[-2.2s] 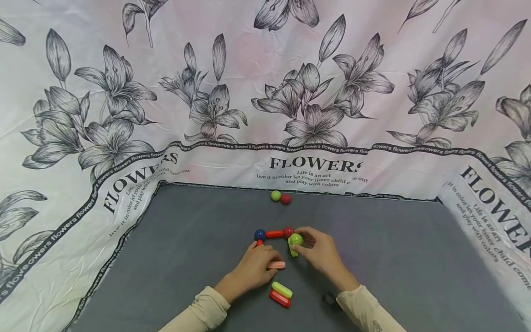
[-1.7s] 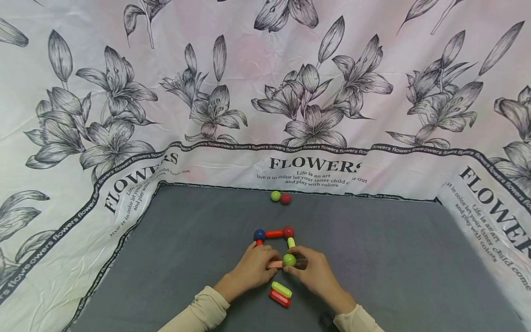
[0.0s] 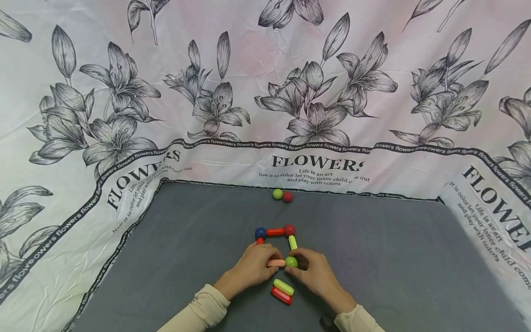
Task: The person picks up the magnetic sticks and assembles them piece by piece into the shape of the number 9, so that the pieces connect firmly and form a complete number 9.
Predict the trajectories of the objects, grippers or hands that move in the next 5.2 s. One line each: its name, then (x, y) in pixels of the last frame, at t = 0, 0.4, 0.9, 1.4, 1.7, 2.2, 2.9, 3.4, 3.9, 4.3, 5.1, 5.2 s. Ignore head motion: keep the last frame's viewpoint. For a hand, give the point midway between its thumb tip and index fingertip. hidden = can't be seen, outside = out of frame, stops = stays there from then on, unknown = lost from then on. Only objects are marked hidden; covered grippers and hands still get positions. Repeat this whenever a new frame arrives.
left hand: (284, 263) (284, 263) (285, 263) (284, 263) (284, 263) (285, 264) (272, 242) (273, 242) (273, 243) (274, 242) (282, 250) (286, 255)
right hand: (290, 260) (296, 246) (295, 242) (295, 243) (295, 243) (294, 243) (294, 245) (296, 246) (296, 246) (297, 246) (299, 251) (297, 260)

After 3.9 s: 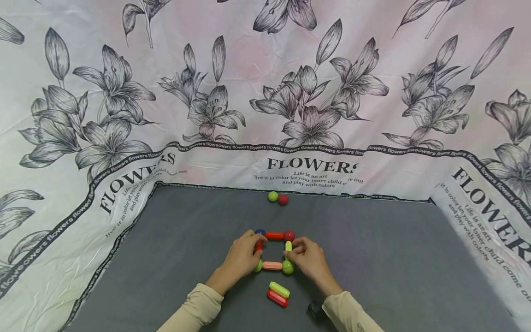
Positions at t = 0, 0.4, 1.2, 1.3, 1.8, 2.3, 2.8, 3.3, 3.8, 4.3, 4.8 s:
green magnetic ball: (288, 267) (288, 267) (288, 267) (288, 267) (288, 267) (290, 267) (296, 261) (297, 256) stops
multicolored magnetic stick and ball assembly: (274, 251) (274, 251) (274, 251) (274, 251) (274, 252) (276, 250) (281, 244) (282, 240) stops
yellow-green magnetic stick: (280, 290) (280, 290) (280, 290) (280, 290) (279, 289) (280, 288) (280, 289) (282, 284) (305, 271) (305, 266) (304, 265)
left hand: (269, 245) (270, 244) (277, 253) (281, 258) (283, 266) (285, 266) (290, 258) (291, 253) stops
right hand: (292, 248) (292, 248) (295, 253) (293, 262) (287, 287) (288, 290) (286, 290) (289, 285) (310, 272) (311, 267) (308, 266)

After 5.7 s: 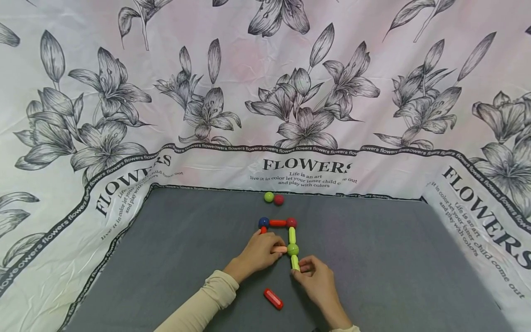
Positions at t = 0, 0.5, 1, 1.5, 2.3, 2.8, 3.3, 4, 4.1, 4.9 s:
red magnetic ball: (279, 199) (279, 199) (279, 199) (279, 199) (279, 198) (283, 198) (297, 205) (312, 250) (313, 256) (301, 289)
left hand: (287, 249) (287, 249) (287, 249) (285, 254) (286, 255) (288, 252) (297, 254) (299, 259) stops
right hand: (298, 266) (304, 256) (299, 205) (287, 194) (280, 198) (284, 197) (298, 204) (313, 247) (313, 253) (301, 287)

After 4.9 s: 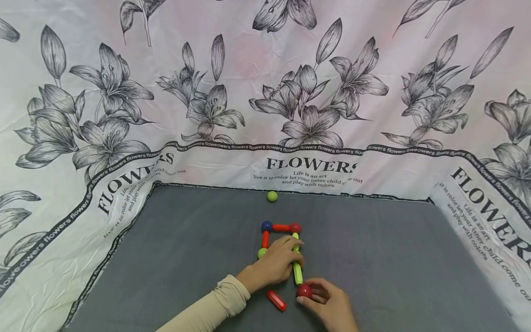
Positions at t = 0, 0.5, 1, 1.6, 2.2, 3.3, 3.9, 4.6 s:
red magnetic stick: (277, 301) (277, 301) (277, 301) (277, 301) (277, 301) (278, 296) (279, 289) (283, 291)
left hand: (301, 261) (301, 261) (301, 262) (298, 257) (287, 287) (286, 297) (287, 290) (290, 292)

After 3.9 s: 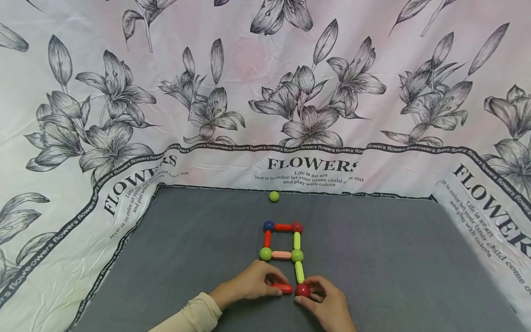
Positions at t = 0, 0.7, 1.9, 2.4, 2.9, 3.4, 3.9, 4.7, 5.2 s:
green magnetic ball: (274, 196) (274, 196) (274, 196) (274, 196) (274, 195) (274, 197) (273, 204) (251, 258) (255, 263)
left hand: (290, 288) (292, 290) (277, 203) (278, 193) (280, 194) (282, 197) (280, 204) (260, 257) (264, 263)

